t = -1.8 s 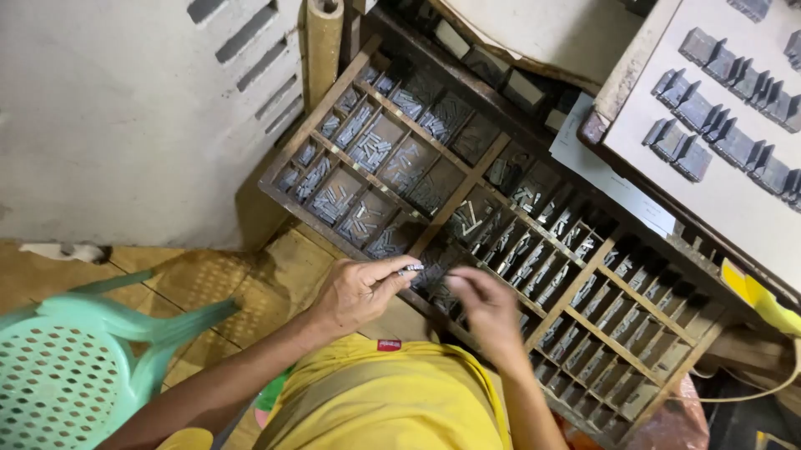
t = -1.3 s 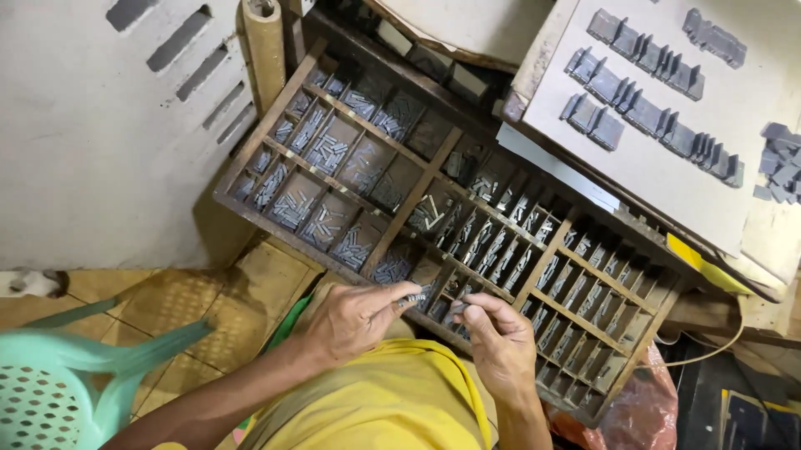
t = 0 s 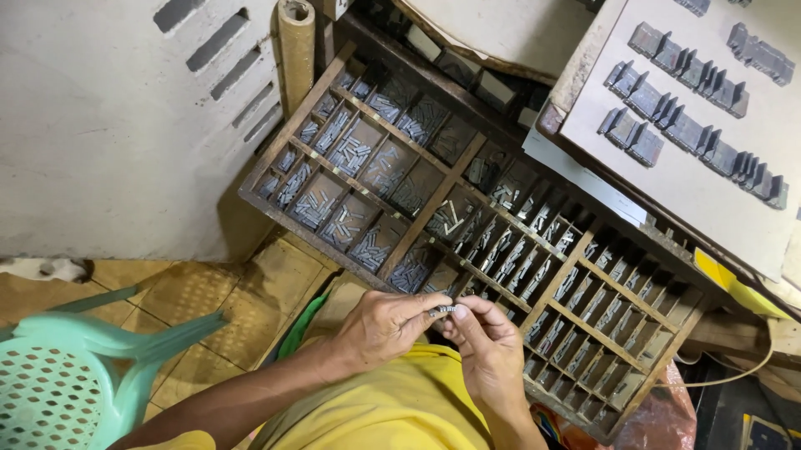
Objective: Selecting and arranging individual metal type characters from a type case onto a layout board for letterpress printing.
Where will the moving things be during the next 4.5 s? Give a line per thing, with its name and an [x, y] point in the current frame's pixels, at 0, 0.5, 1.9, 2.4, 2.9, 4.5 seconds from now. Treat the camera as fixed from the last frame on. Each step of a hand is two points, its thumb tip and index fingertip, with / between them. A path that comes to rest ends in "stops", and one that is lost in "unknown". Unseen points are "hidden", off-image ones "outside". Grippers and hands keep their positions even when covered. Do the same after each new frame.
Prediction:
small stack of metal type: [442, 309] [437, 310] hidden outside outside outside
right hand: [458, 316]/[456, 300] [443, 327]/[440, 300] unknown

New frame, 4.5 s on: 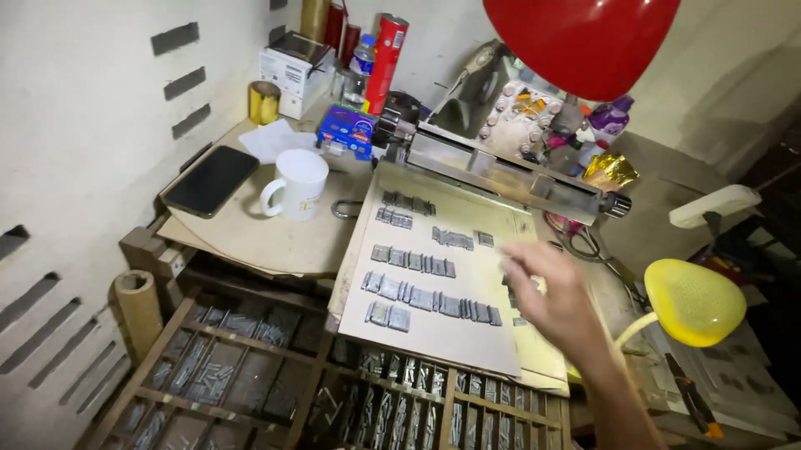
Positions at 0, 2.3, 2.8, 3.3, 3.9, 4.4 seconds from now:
right hand: [502, 267]/[494, 250] [472, 256]/[467, 239] [478, 255]/[466, 224] [471, 258]/[458, 225] [493, 246]/[479, 224] [479, 246]/[481, 244]

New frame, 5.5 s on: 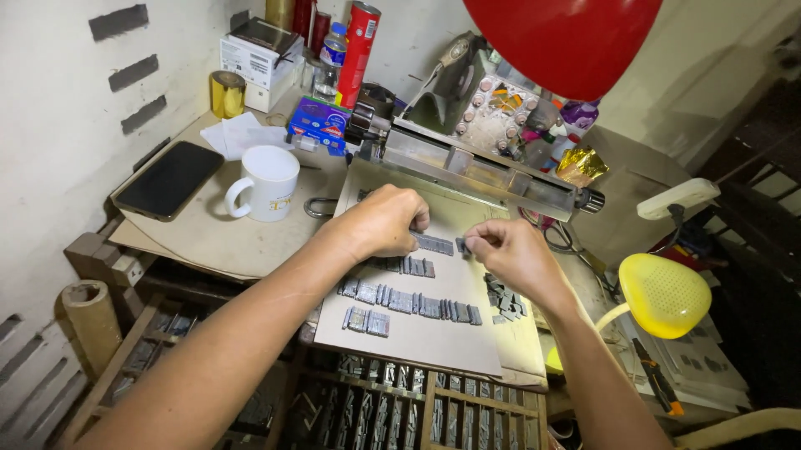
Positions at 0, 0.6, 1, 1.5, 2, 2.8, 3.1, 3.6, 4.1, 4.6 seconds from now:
right hand: [469, 252]/[461, 253] [472, 241]/[454, 232] [470, 257]/[445, 236] [461, 260]/[450, 248] [455, 257]/[446, 239] [473, 246]/[459, 232] [460, 261]/[449, 226] [461, 261]/[447, 237] [440, 254]/[438, 230] [433, 251]/[430, 233]

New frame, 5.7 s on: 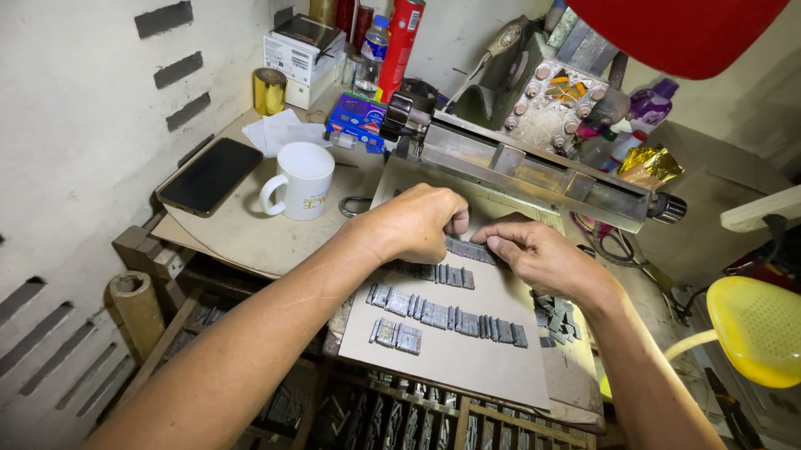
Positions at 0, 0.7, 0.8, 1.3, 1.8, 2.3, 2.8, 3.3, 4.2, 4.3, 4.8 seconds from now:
left hand: [434, 242]/[454, 242] [435, 241]/[457, 244] [435, 240]/[457, 243] [438, 240]/[457, 245] [444, 253]/[458, 242] [448, 252]/[458, 243] [453, 252]/[460, 243] [447, 247]/[455, 239] [432, 234]/[451, 234] stops
right hand: [491, 238]/[469, 237] [490, 237]/[466, 235] [490, 237]/[466, 236] [492, 236]/[468, 236] [494, 234]/[471, 232] [494, 234]/[472, 230] [493, 235]/[473, 230] [500, 236]/[477, 234] [492, 241]/[478, 232] [487, 252]/[474, 237] [457, 255]/[455, 233]

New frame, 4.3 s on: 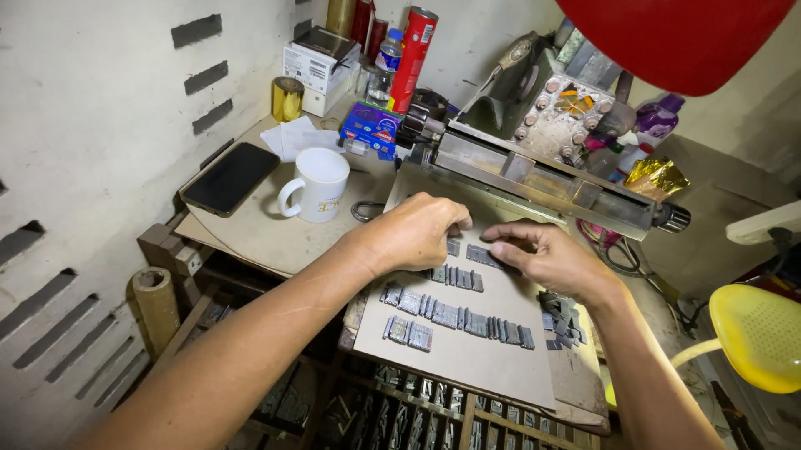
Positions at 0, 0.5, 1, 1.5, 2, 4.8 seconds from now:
left hand: [442, 232]/[462, 234] [441, 235]/[460, 233] [439, 244]/[454, 234] [437, 245]/[459, 233] [418, 237]/[463, 222] unknown
right hand: [497, 256]/[484, 241] [469, 258]/[466, 237] [468, 257]/[463, 242] [510, 247]/[503, 231] [573, 315]/[558, 286] [570, 320]/[553, 292]

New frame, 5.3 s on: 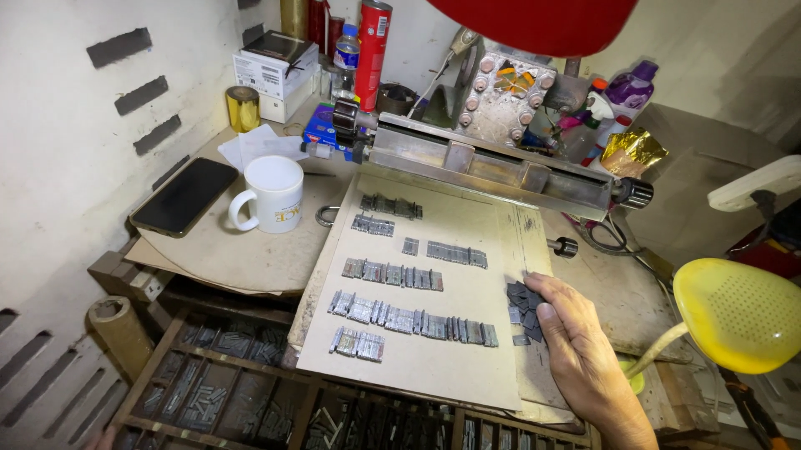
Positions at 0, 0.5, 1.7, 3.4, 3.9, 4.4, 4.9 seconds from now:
single metal type piece: hidden hidden hidden hidden hidden [566, 334] [419, 246]
right hand: [543, 310]/[526, 281] [546, 309]/[528, 281] outside outside outside [567, 340]/[573, 343] [418, 244]/[418, 246]

